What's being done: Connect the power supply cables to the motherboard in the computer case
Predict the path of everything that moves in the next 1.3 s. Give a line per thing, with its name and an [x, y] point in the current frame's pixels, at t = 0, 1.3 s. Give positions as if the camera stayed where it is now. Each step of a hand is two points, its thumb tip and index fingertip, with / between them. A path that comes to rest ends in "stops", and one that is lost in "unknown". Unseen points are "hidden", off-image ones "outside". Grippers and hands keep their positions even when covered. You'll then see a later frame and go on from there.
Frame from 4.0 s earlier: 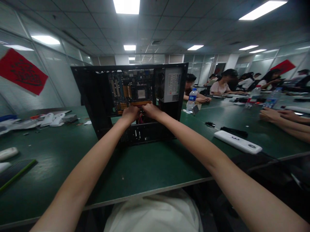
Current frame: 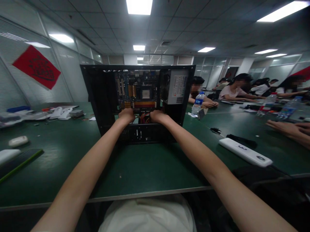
left hand: [134, 116]/[132, 114] [144, 114]/[140, 119]

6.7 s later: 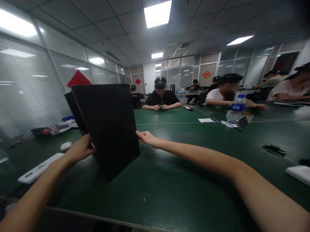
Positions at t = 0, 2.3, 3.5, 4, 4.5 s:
black open computer case: [106, 128] [164, 117] [161, 116] stops
multicolored power supply cable bundle: hidden [177, 129] [174, 128] [168, 114] [181, 110]
left hand: [97, 145]/[96, 137] [171, 128]/[165, 124] [167, 129]/[168, 129] [164, 98]/[163, 99] unknown

